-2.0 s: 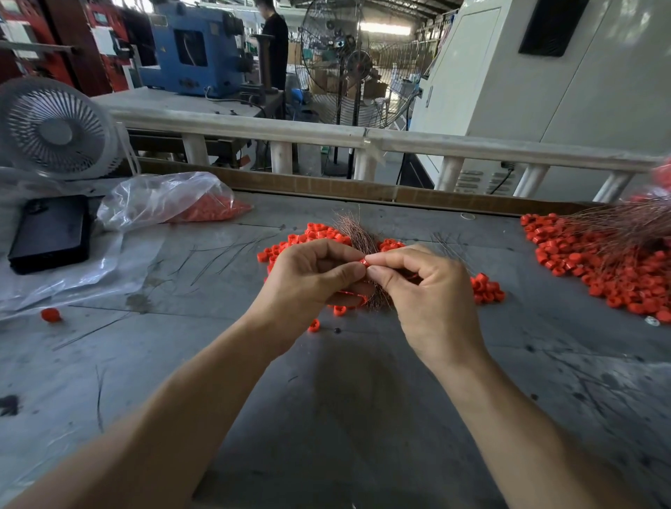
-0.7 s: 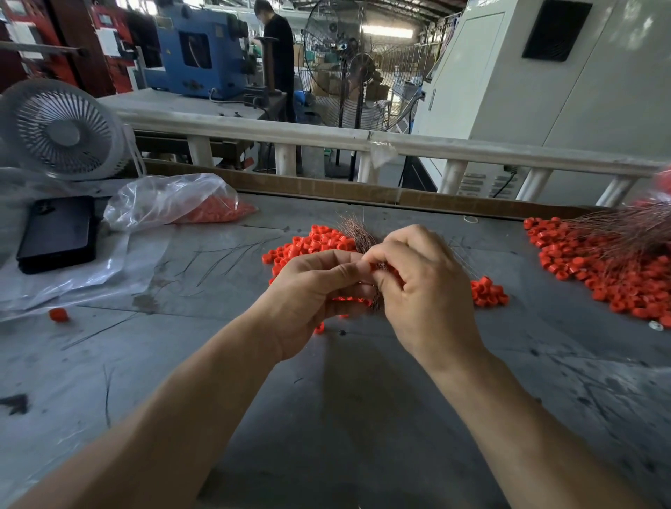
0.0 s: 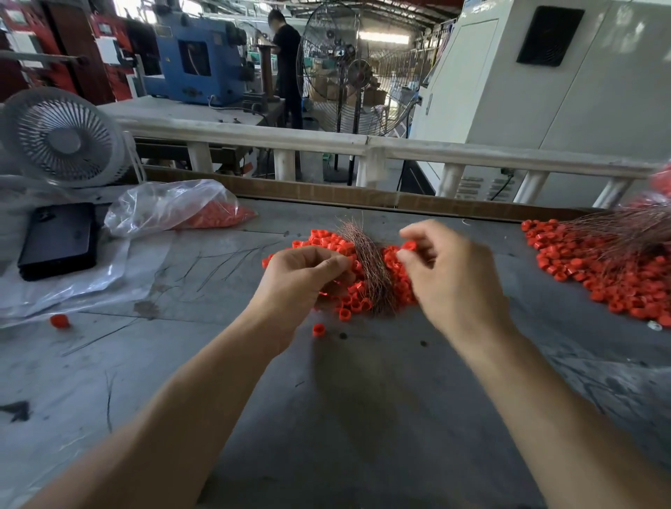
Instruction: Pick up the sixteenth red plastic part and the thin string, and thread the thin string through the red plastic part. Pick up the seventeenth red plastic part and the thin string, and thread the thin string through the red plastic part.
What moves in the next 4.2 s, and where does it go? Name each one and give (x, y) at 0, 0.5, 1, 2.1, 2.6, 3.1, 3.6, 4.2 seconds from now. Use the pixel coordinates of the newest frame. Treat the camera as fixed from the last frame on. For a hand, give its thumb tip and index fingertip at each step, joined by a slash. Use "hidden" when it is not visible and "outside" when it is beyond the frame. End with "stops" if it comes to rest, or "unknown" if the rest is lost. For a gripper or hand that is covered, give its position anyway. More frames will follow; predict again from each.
red plastic cap: (409, 246) (493, 281) hidden hidden hidden hidden hidden hidden
red plastic cap: (344, 314) (344, 314) (344, 314) hidden (361, 279) (377, 276) stops
red plastic cap: (318, 330) (324, 337) hidden hidden hidden hidden hidden (356, 376)
thin copper-colored string: (394, 237) (473, 266) hidden hidden hidden hidden hidden hidden
thin copper-colored string: hidden hidden hidden (420, 255) (423, 257) (394, 270) (387, 275) (387, 276)
left hand: (344, 263)/(347, 272) (345, 333)/(329, 324) (330, 319)/(331, 311) (348, 311)/(349, 302) (362, 291)/(368, 275) (376, 289)/(378, 269) stops
right hand: (398, 251)/(398, 236) (488, 271)/(497, 271) (491, 269)/(496, 280) (427, 252)/(426, 251) (429, 258)/(418, 253) (398, 272)/(397, 274) (391, 278)/(389, 284) (390, 278)/(389, 285)

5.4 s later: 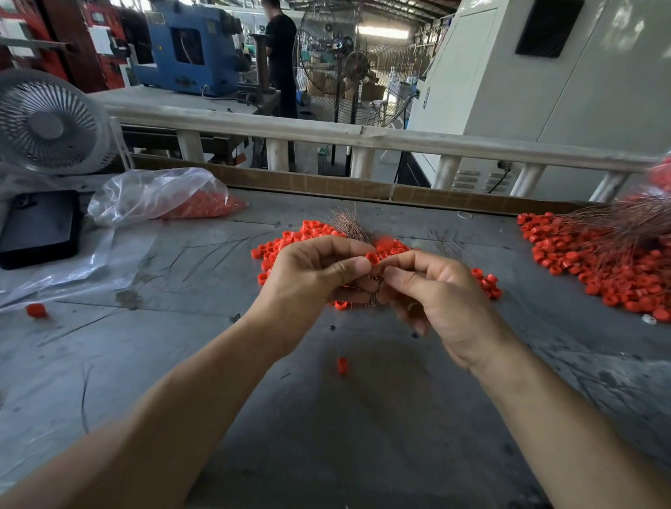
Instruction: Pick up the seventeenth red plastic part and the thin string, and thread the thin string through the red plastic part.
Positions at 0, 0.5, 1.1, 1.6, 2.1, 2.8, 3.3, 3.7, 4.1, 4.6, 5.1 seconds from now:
red plastic cap: (371, 258) (353, 237) (347, 236) (348, 239) (344, 236) (357, 261) (358, 263) (358, 263) (359, 263) (359, 261) (365, 260)
red plastic cap: (342, 365) (342, 365) (347, 350) (368, 333) (389, 315) stops
thin copper-colored string: (380, 267) hidden hidden hidden hidden hidden hidden hidden (388, 275) (396, 258) (378, 259)
left hand: (366, 266)/(370, 257) (345, 238)/(351, 235) (342, 236)/(348, 237) (342, 236)/(347, 237) (338, 235)/(345, 235) (353, 259)/(357, 257) (356, 262)/(357, 262) (355, 261)/(357, 261) (355, 261)/(357, 259) (356, 260)/(357, 257) (360, 263)/(362, 257)
right hand: (385, 270)/(377, 273) (365, 294)/(366, 301) (340, 344)/(348, 338) (372, 313)/(408, 316) (447, 248)/(412, 295) (392, 280)/(390, 272) (403, 282)/(389, 274) (393, 277)/(394, 279) (393, 275)/(392, 274) (398, 261)/(396, 255) (379, 261)/(380, 253)

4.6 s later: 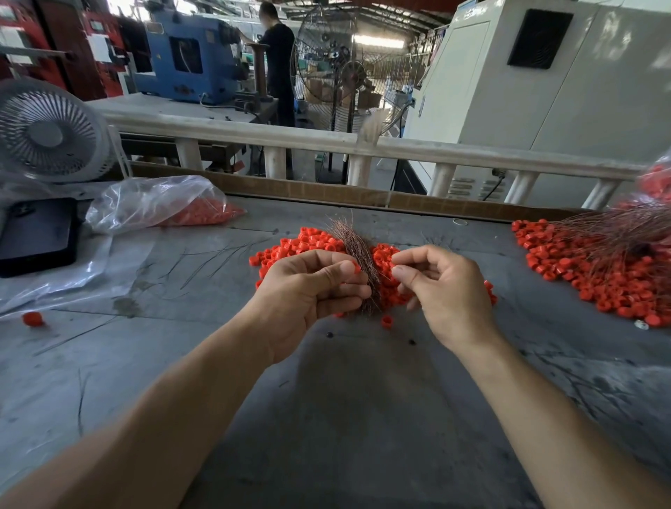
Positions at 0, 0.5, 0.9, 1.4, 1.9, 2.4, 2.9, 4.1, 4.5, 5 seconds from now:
red plastic cap: (355, 269) (362, 268) (366, 269) (365, 267) (368, 264) (366, 267) (372, 268) (358, 277) (359, 276) (465, 279)
thin copper-colored string: (392, 265) (375, 267) (371, 271) (367, 269) (364, 266) (363, 267) (365, 271) (340, 265) (342, 266) (449, 258)
left hand: (353, 267)/(354, 264) (357, 271)/(358, 264) (362, 277)/(363, 269) (359, 272)/(361, 267) (359, 264)/(367, 269) (357, 266)/(370, 275) (360, 270)/(371, 277) (347, 271)/(342, 267) (348, 263)/(333, 245) (327, 269)/(336, 265)
right hand: (394, 268)/(392, 262) (376, 268)/(376, 261) (371, 276)/(368, 268) (372, 276)/(366, 265) (364, 272)/(368, 262) (361, 277)/(365, 265) (369, 268)/(377, 272) (352, 285)/(352, 270) (356, 286)/(353, 270) (457, 277)/(464, 272)

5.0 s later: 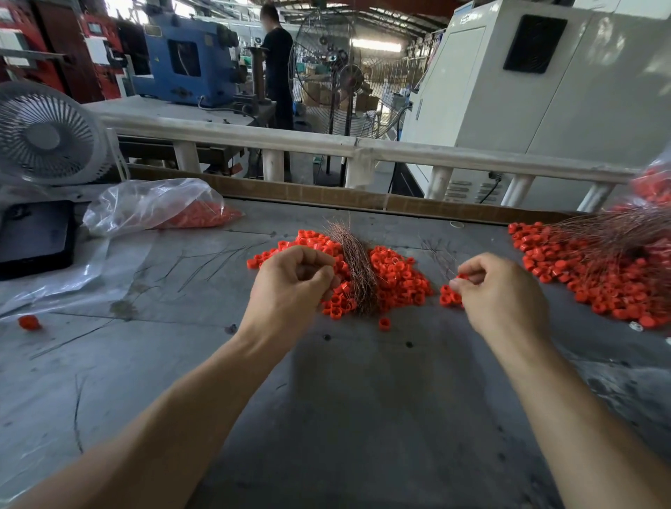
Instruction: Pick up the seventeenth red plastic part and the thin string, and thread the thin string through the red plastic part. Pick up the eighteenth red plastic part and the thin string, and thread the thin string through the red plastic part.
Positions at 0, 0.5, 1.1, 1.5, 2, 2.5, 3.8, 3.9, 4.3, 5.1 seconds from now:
red plastic cap: (384, 323) (384, 323) (384, 323) (384, 323) (384, 323) (387, 323) (357, 258) (357, 258) (361, 262) (364, 262)
thin copper-colored string: hidden hidden (388, 274) (355, 269) (363, 257) (451, 222) (372, 264) (372, 265) (369, 268) (377, 264)
left hand: (325, 272)/(334, 267) (330, 280)/(337, 277) (335, 284)/(340, 284) (356, 281)/(362, 275) (346, 255)/(348, 255) (384, 320)/(395, 312) (358, 272)/(355, 252) (359, 273)/(354, 253) (365, 279)/(359, 258) (354, 271)/(362, 254)
right hand: (454, 279)/(461, 274) (427, 278)/(431, 270) (392, 275)/(391, 278) (363, 271)/(365, 270) (374, 264)/(369, 254) (461, 228)/(454, 224) (379, 268)/(372, 267) (376, 268)/(372, 267) (375, 270)/(368, 271) (385, 264)/(372, 267)

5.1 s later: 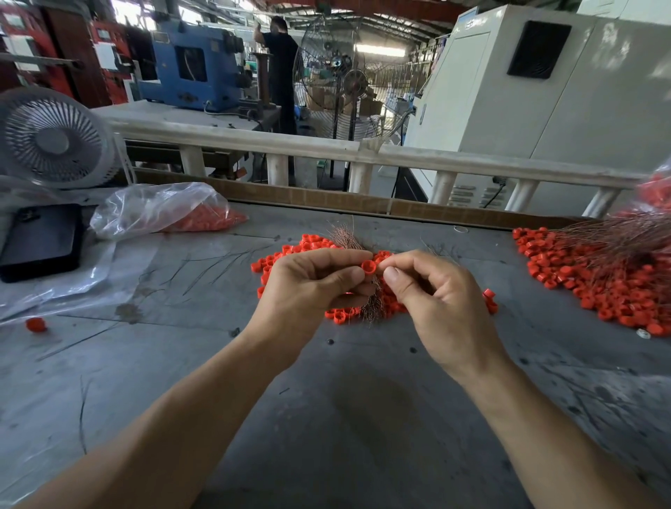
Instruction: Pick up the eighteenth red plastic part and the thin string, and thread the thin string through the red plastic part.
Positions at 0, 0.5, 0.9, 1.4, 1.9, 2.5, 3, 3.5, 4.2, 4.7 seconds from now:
red plastic cap: (369, 267) (373, 269) (368, 262) (370, 266) (354, 263) (352, 265) (362, 269) (369, 271) stops
thin copper-colored string: (382, 269) (384, 268) (385, 267) (383, 280) (441, 286) (421, 299) (380, 276) (382, 270) (376, 276) (370, 274)
left hand: (358, 276)/(366, 258) (363, 277)/(373, 262) (358, 271)/(368, 255) (364, 271)/(370, 263) (349, 267)/(348, 259) (348, 268)/(347, 263) (358, 273)/(356, 266) (363, 275)/(361, 266) (367, 279)/(366, 271) (364, 277)/(370, 279)
right hand: (389, 269)/(377, 272) (390, 268)/(379, 272) (396, 269)/(373, 261) (379, 282)/(367, 263) (441, 288)/(442, 292) (423, 296)/(427, 303) (383, 282)/(385, 274) (384, 272)/(386, 266) (378, 282)/(374, 272) (370, 281)/(374, 272)

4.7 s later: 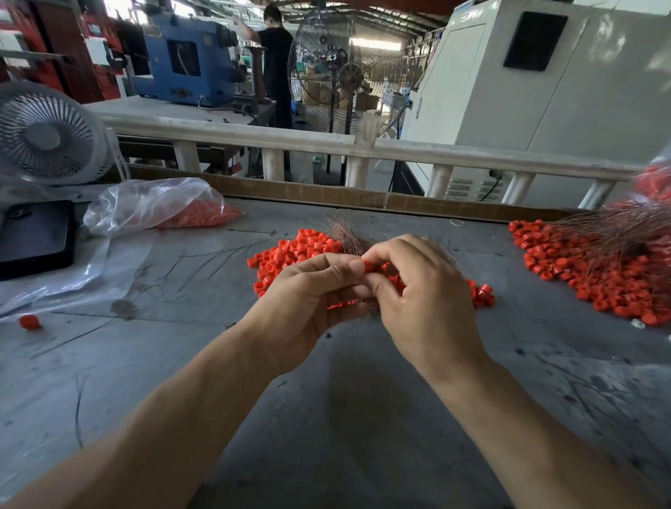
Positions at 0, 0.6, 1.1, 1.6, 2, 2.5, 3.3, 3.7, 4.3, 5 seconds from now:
red plastic cap: (369, 267) (367, 265) (389, 259) (474, 284) hidden hidden hidden hidden hidden hidden
thin copper-colored string: (366, 267) (363, 264) (373, 258) (455, 266) hidden hidden hidden hidden hidden hidden
small bunch of threaded red caps: (481, 296) (481, 296) (481, 296) (481, 296) (451, 292) (455, 289) (451, 286) (456, 286) hidden hidden
left hand: (360, 270)/(366, 272) (358, 268)/(365, 272) (357, 270)/(370, 271) (356, 281)/(365, 290) (355, 281)/(363, 289) (354, 283)/(363, 290) (355, 282)/(364, 291) (354, 284)/(361, 293) (356, 284)/(361, 294) (335, 277)/(343, 285)
right hand: (366, 274)/(370, 265) (362, 268)/(368, 262) (384, 264)/(381, 246) (470, 282)/(467, 273) (457, 288)/(432, 290) (446, 285)/(446, 274) (424, 281)/(445, 291) (438, 282)/(461, 278) (463, 286)/(451, 299) (428, 272)/(420, 263)

